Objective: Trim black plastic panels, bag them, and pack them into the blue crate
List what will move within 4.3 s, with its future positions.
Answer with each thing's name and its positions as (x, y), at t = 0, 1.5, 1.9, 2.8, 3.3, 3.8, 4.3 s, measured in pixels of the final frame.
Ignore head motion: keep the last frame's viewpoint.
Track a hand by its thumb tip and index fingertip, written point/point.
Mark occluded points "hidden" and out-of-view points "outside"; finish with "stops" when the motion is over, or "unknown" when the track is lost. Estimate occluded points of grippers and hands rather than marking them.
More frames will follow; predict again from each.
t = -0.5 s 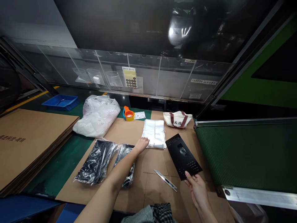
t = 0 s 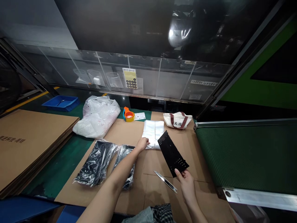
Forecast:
black plastic panel: (173, 154) (162, 152) (171, 153) (170, 163) (169, 161) (172, 166) (169, 166)
left hand: (150, 143)/(148, 142) (149, 131)/(149, 131) (151, 136)/(150, 137) (153, 144)/(155, 144) (155, 147)/(159, 142) (163, 149)/(165, 145) (152, 137)/(156, 134)
right hand: (176, 169)/(175, 168) (166, 164)/(165, 161) (179, 166)/(177, 163) (181, 175)/(180, 172) (173, 178)/(176, 176) (178, 184)/(180, 179) (186, 181)/(185, 174)

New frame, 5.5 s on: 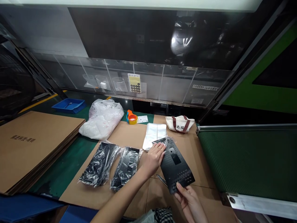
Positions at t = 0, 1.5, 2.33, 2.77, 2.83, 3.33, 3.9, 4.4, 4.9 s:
black plastic panel: (174, 164) (181, 153) (183, 153) (157, 156) (158, 157) (167, 159) (162, 157) (140, 173) (150, 164)
clear plastic bag: (158, 139) (175, 136) (185, 145) (156, 155) (157, 155) (164, 155) (161, 154) (140, 168) (149, 161)
left hand: (163, 154)/(167, 147) (171, 154)/(167, 160) (175, 172)/(173, 178) unknown
right hand: (179, 183)/(180, 181) (181, 175)/(180, 172) (180, 168)/(178, 162) (180, 170)/(171, 161) (180, 170)/(171, 161) (180, 175)/(174, 165) (172, 178)/(167, 168) (168, 184)/(155, 179) (159, 188)/(158, 179)

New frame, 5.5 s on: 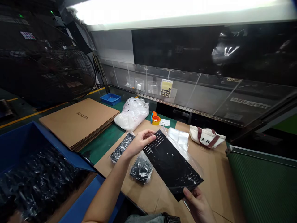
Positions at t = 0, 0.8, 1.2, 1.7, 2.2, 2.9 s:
black plastic panel: (172, 165) (187, 149) (200, 149) (196, 147) (170, 155) (126, 146)
clear plastic bag: (174, 162) (187, 147) (199, 148) (196, 146) (170, 154) (126, 146)
left hand: (155, 136)/(158, 134) (179, 173)/(177, 168) (180, 175)/(180, 181) (180, 169)/(178, 165) (159, 161)/(167, 152) (121, 140)/(120, 141)
right hand: (186, 188)/(182, 180) (189, 170)/(189, 162) (196, 167)/(199, 165) (199, 170)/(198, 165) (180, 180)/(178, 165) (166, 180)/(163, 178)

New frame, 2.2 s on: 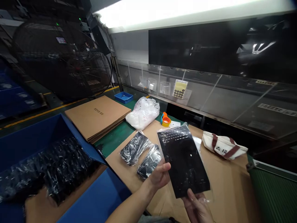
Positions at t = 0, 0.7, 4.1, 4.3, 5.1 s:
black plastic panel: (183, 161) (133, 143) hidden (147, 151) (147, 151)
clear plastic bag: (183, 160) (133, 143) hidden (147, 151) (147, 151)
left hand: (171, 166)/(180, 158) (132, 138)/(130, 139) unknown
right hand: (191, 189)/(190, 173) (176, 186)/(172, 183) unknown

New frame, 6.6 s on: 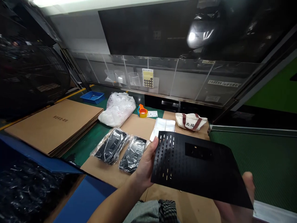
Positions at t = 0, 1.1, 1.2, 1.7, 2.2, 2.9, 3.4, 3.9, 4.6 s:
black plastic panel: (199, 167) (180, 153) (181, 154) (185, 156) (184, 155) (199, 160) (187, 151) (175, 146) (172, 146)
left hand: (158, 137)/(174, 139) (157, 155)/(151, 134) (157, 155)/(150, 133) (159, 155)/(151, 134) (161, 143)/(159, 131) (158, 142)/(160, 139) (159, 137)/(158, 135) (161, 139)/(160, 137) (160, 137)/(158, 136)
right hand: (245, 174)/(221, 160) (199, 168)/(217, 150) (202, 167)/(221, 151) (205, 167)/(226, 152) (198, 168)/(195, 165) (207, 170)/(207, 168) (193, 161)/(191, 159) (179, 155)/(178, 159) (175, 157)/(173, 156)

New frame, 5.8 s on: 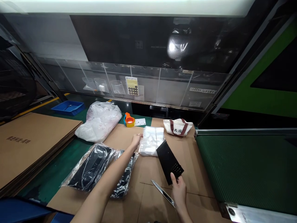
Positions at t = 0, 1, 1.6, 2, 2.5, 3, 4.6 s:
black plastic panel: (169, 162) (169, 169) (172, 157) (173, 152) (148, 164) (145, 173) hidden
clear plastic bag: (151, 141) (154, 146) (170, 159) (174, 154) (145, 166) (138, 174) hidden
left hand: (145, 135)/(145, 136) (159, 155)/(162, 145) (175, 179)/(181, 162) (176, 187)/(177, 190) (141, 174)/(143, 185) (137, 186)/(137, 203) unknown
right hand: (173, 173)/(172, 177) (165, 195)/(165, 193) (176, 179)/(173, 169) (174, 185)/(173, 172) (161, 188)/(155, 178) (150, 184)/(149, 178) outside

